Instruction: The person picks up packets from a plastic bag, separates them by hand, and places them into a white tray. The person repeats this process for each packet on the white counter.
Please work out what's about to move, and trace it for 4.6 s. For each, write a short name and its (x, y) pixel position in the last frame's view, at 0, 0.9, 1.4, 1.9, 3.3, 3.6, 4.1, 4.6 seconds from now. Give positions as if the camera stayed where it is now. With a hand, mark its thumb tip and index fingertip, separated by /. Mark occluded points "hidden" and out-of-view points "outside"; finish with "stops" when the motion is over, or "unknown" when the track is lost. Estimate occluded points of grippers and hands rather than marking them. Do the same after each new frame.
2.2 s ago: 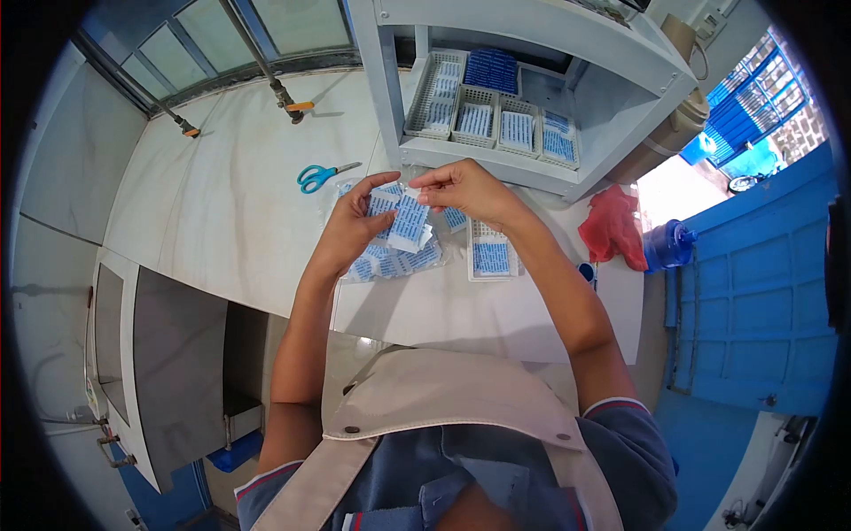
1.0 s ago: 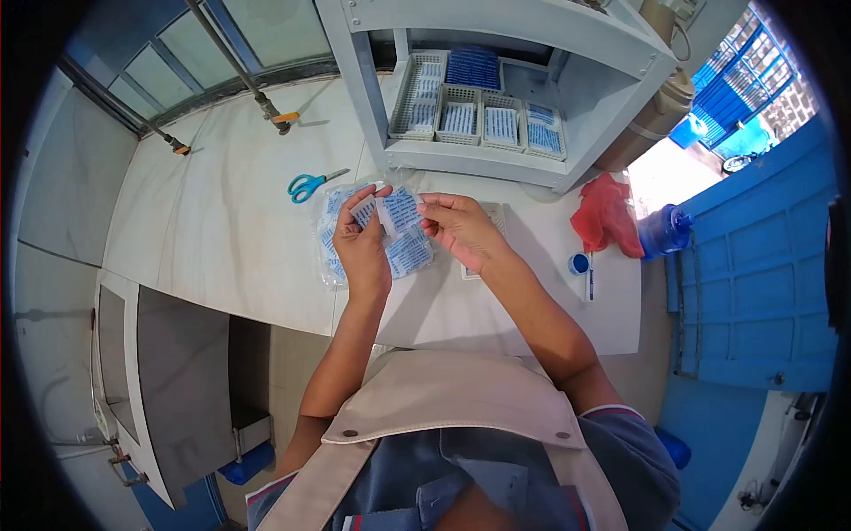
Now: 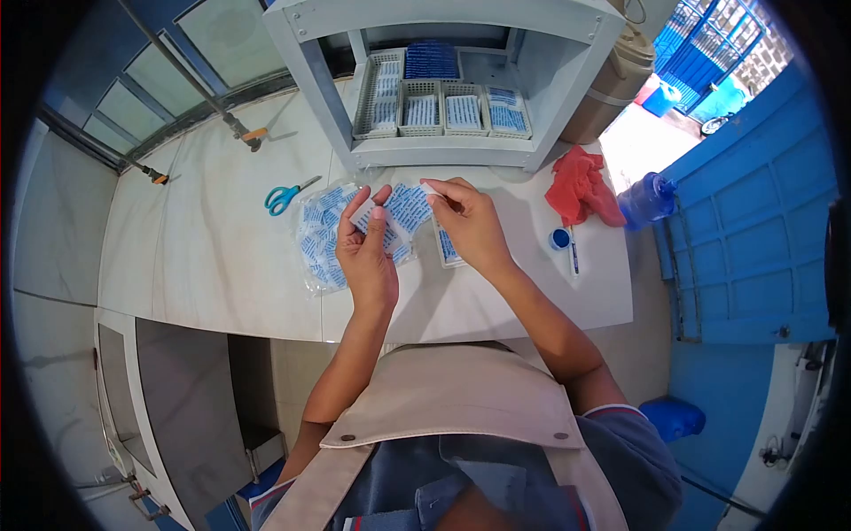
blue-printed white packet: (410, 207) (465, 227) (454, 237) (465, 236) hidden hidden hidden hidden
blue-printed white packet: (368, 219) (379, 233) (399, 236) hidden hidden hidden hidden hidden
left hand: (374, 210)/(366, 189) (375, 216)/(373, 204) (383, 213)/(396, 208) (434, 207)/(425, 194) (327, 249)/(314, 231) (325, 232)/(321, 234) (308, 243)/(302, 230) (316, 231)/(316, 225)
right hand: (431, 200)/(424, 182) (470, 209)/(465, 205) (458, 227)/(449, 221) (474, 218)/(472, 211) (356, 211)/(355, 210) (338, 212)/(334, 209) (340, 232)/(339, 228) (333, 224)/(330, 221)

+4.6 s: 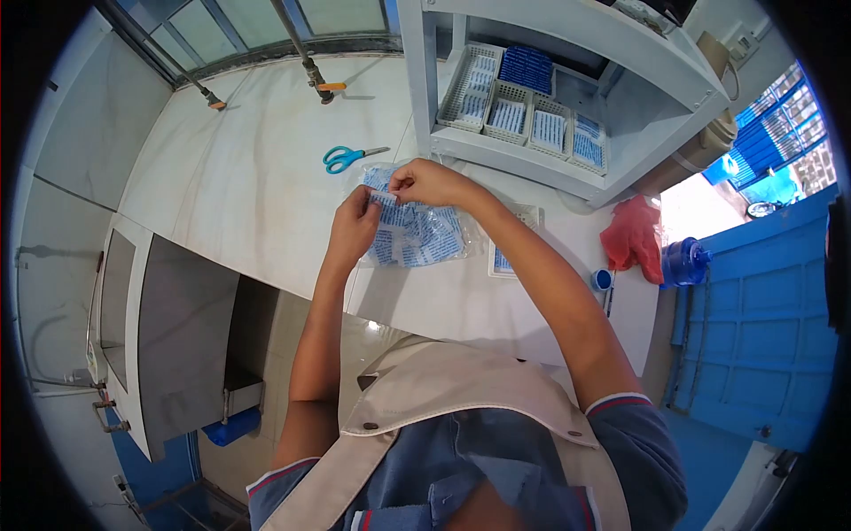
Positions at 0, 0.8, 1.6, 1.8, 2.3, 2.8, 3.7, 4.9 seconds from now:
small bunch of blue-printed packets: (382, 202) (383, 200) (375, 205) (379, 207) (371, 199) (415, 197) (529, 251) (514, 247)
left hand: (376, 202)/(377, 197) (371, 195)/(373, 187) (367, 206)/(368, 200) (368, 206)/(369, 197) (358, 200)/(358, 192) (404, 191)/(402, 178) (499, 237)/(512, 220) (378, 191)/(384, 170)
right hand: (396, 201)/(393, 197) (402, 176)/(392, 164) (419, 222)/(408, 221) (426, 224)/(411, 226) (406, 198)/(406, 196) (424, 189)/(422, 187) (526, 241)/(515, 230) (404, 192)/(400, 180)

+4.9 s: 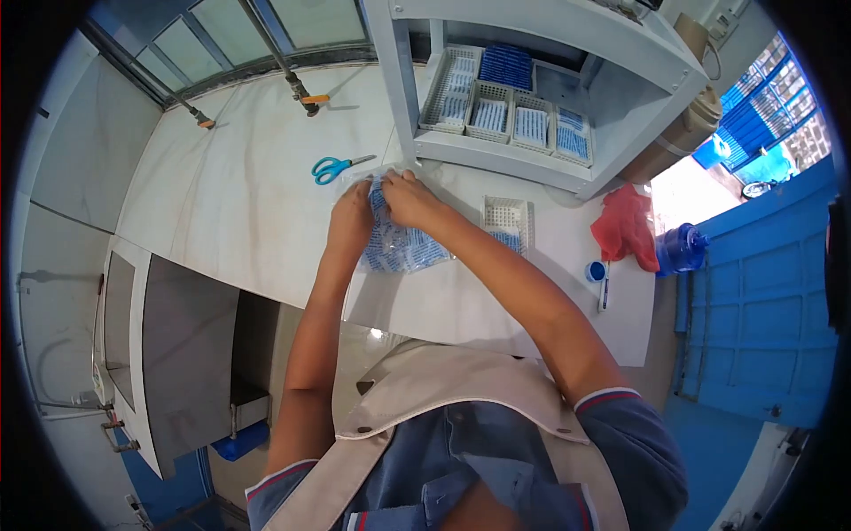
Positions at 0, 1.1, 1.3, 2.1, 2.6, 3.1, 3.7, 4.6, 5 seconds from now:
stack of blue-printed packets: hidden (392, 201) (380, 200) (361, 199) (385, 214) (379, 211) (371, 213) (374, 210) (356, 219)
left hand: (365, 199)/(370, 177) (380, 203)/(377, 199) (367, 196)/(364, 195) (347, 195)/(349, 190) (366, 202)/(367, 199) (367, 206)/(370, 218) (365, 216)/(369, 190) (355, 188)/(354, 166) (341, 199)/(349, 184)
right hand: (392, 198)/(387, 187) (404, 203)/(397, 185) (405, 205)/(396, 184) (374, 197)/(374, 181) (395, 211)/(395, 197) (382, 207)/(385, 201) (378, 210)/(382, 204) (376, 205)/(370, 206) (375, 223)/(376, 222)

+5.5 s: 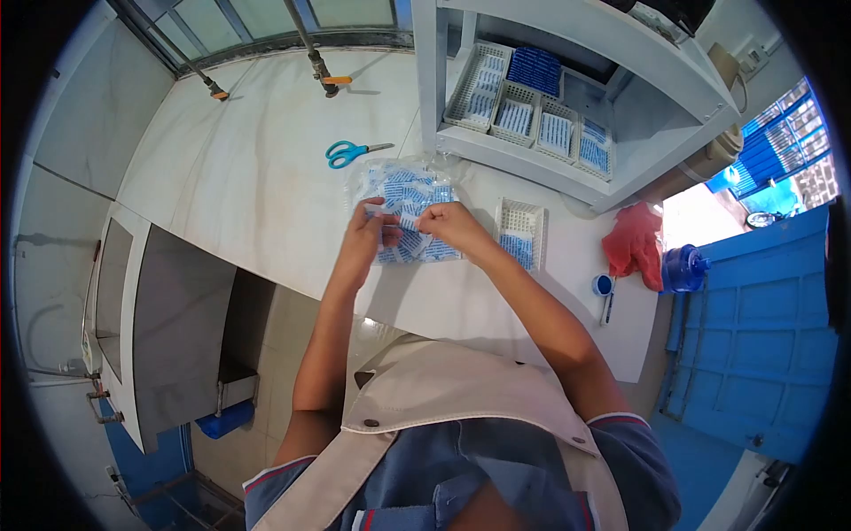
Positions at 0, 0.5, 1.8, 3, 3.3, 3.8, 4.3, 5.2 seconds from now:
stack of blue-printed packets: (378, 216) (395, 212) (376, 219) (363, 223) (378, 221) (355, 223) (382, 212) (373, 210)
left hand: (379, 213)/(385, 201) (384, 197)/(390, 186) (369, 197)/(374, 186) (364, 224)/(359, 205) (374, 216)/(363, 198) (355, 218)/(350, 200) (379, 199)/(381, 182) (378, 209)/(371, 184)
right hand: (418, 224)/(420, 230) (409, 195)/(413, 204) (382, 212)/(387, 204) (404, 233)/(411, 213) (389, 230)/(388, 211) (407, 226)/(405, 207) (389, 216)/(385, 188) (411, 196)/(412, 193)

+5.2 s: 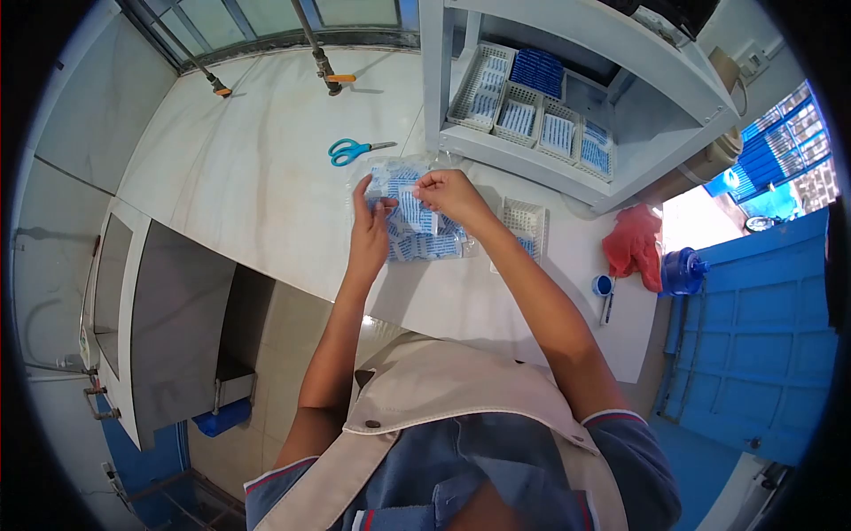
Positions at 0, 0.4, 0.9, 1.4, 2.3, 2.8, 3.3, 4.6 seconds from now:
stack of blue-printed packets: (376, 207) (398, 192) (399, 196) (370, 205) (421, 211) (441, 214) (488, 215) (534, 198)
left hand: (381, 206)/(374, 181) (395, 191)/(394, 166) (395, 193)/(400, 168) (365, 189)/(356, 167) (412, 190)/(417, 176) (408, 169)/(431, 176) (457, 165)/(476, 179) (516, 175)/(510, 172)
right hand: (414, 194)/(415, 191) (407, 190)/(402, 179) (401, 219)/(405, 198) (423, 191)/(425, 192) (429, 217)/(433, 202) (457, 240)/(453, 211) (490, 243)/(490, 211) (536, 213)/(554, 181)

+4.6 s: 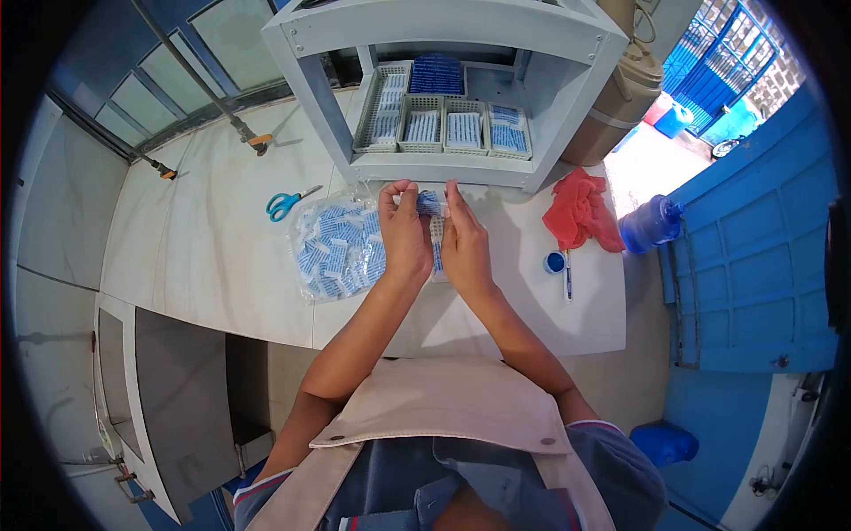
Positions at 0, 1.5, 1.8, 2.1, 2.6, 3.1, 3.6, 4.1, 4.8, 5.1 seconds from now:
stack of blue-printed packets: (431, 203) (426, 209) (452, 212) (448, 216) (449, 217) (446, 214) (426, 215) stops
left hand: (413, 186)/(409, 185) (422, 190)/(415, 193) (442, 210)/(439, 198) (433, 218)/(440, 207) (431, 223)/(437, 214) (432, 231)/(440, 209) (337, 256)/(327, 244) (321, 258)/(313, 254) (332, 231)/(317, 210) (296, 225)/(305, 207)
right hand: (444, 216)/(452, 179) (452, 221)/(450, 188) (471, 207)/(461, 198) (463, 216)/(455, 208) (465, 222)/(462, 211) (465, 219)/(463, 211) (439, 206)/(440, 191) (354, 243)/(347, 230) (337, 233)/(340, 213) (343, 252)/(338, 241)

